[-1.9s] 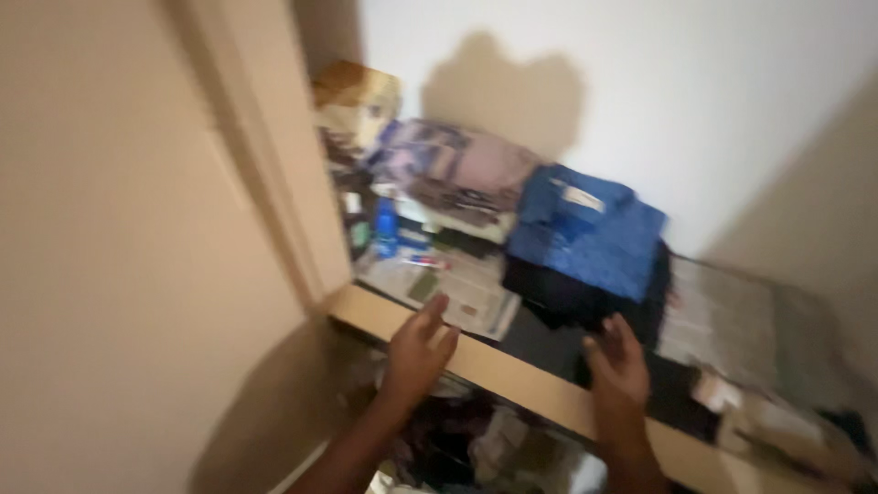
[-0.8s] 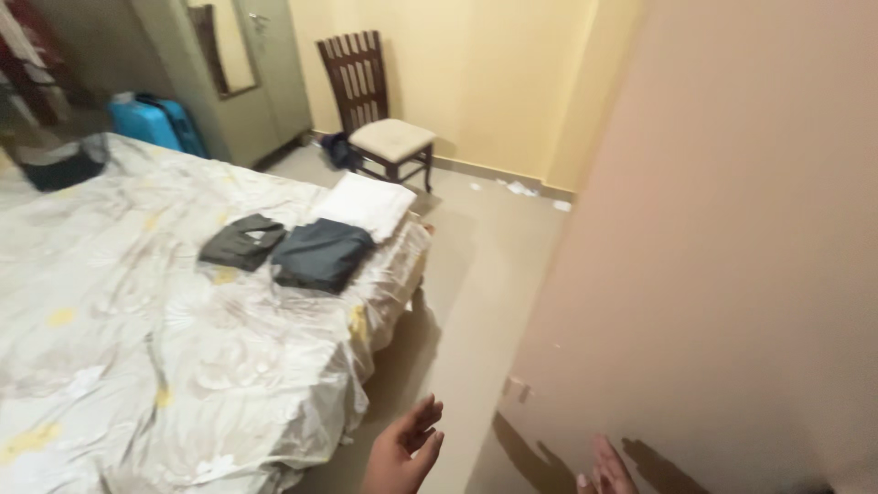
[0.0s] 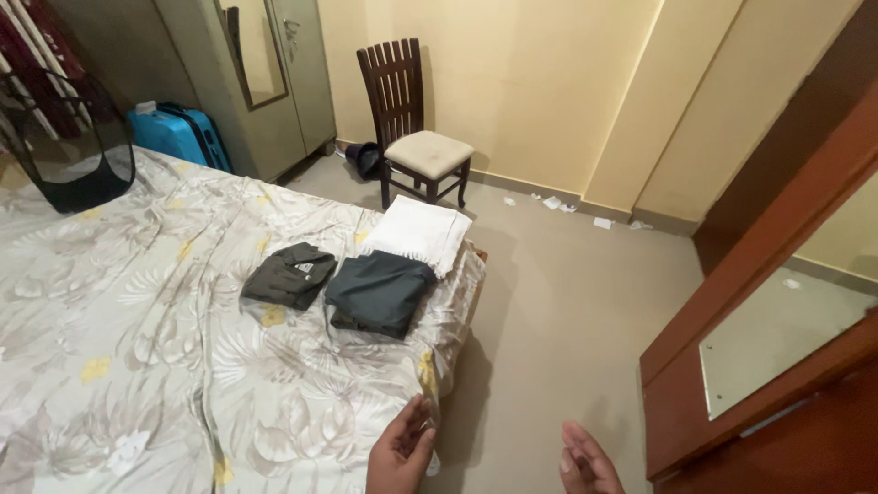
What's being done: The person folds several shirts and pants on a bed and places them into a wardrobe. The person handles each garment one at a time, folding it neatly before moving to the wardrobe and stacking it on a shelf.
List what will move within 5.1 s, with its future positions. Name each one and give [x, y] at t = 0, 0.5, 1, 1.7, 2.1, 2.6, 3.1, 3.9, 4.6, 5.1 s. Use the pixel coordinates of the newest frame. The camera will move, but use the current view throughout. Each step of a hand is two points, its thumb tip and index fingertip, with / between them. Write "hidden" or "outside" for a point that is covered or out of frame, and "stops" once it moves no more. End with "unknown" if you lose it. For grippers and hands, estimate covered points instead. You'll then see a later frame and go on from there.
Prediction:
left hand: [430, 437]/[417, 402] [402, 423]/[391, 390] [390, 368]/[371, 349] [466, 302]/[452, 287] [484, 221]/[474, 210] [519, 170]/[507, 161] [541, 147]/[529, 141] [551, 94]/[540, 85] [512, 72]/[497, 66] [475, 67]/[458, 62]
right hand: [566, 457]/[573, 427] [509, 413]/[516, 385] [466, 316]/[467, 292] [516, 281]/[518, 266] [532, 233]/[537, 224] [551, 186]/[555, 179] [567, 154]/[571, 148] [568, 99]/[576, 90] [520, 70]/[522, 59] [477, 64]/[471, 55]

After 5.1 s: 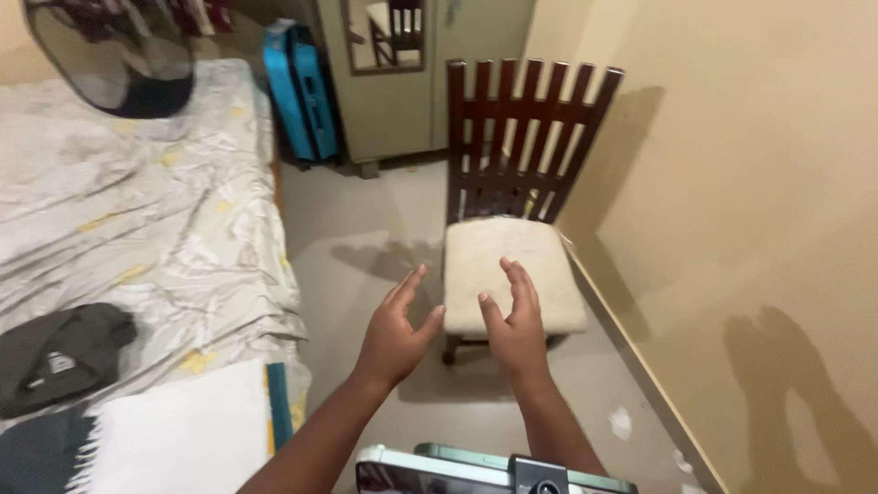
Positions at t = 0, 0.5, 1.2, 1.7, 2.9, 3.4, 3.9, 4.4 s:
folded olive green shirt: [62, 358] [62, 358] [62, 358] [62, 358] [62, 358] [62, 358] [62, 358] [43, 329]
left hand: [439, 309]/[418, 262] [336, 219]/[316, 192] [247, 163]/[225, 151] [205, 138]/[179, 136] [68, 187]/[53, 204] [35, 270]/[26, 298] [26, 340]/[20, 376] outside/[20, 345]
right hand: [482, 294]/[503, 259] [361, 208]/[372, 177] [277, 145]/[278, 121] [208, 112]/[198, 92] [67, 169]/[55, 166] [33, 237]/[34, 243] [28, 279]/[44, 281] [13, 278]/[34, 289]

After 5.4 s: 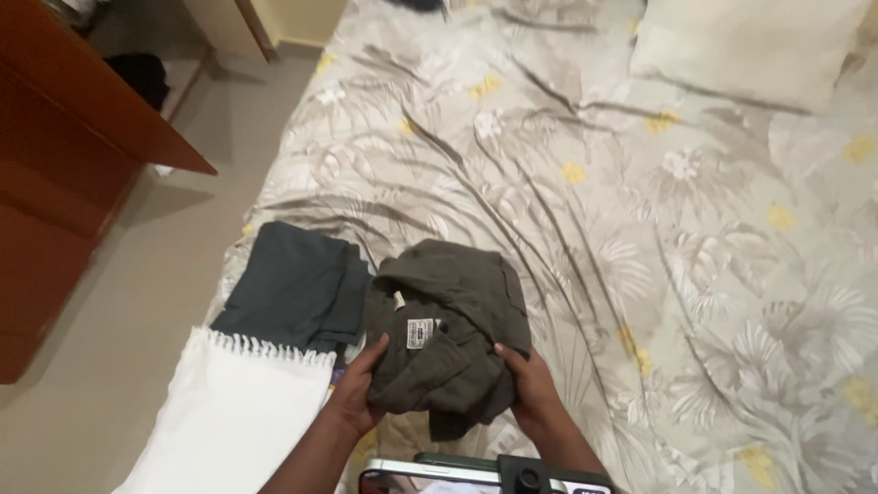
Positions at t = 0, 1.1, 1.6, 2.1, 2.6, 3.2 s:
folded olive green shirt: [447, 333] [300, 383] [235, 430] [154, 464] outside outside
left hand: [386, 335]/[413, 333] outside outside outside outside outside
right hand: [501, 345]/[496, 333] outside/[354, 422] outside/[267, 460] outside/[186, 475] outside outside

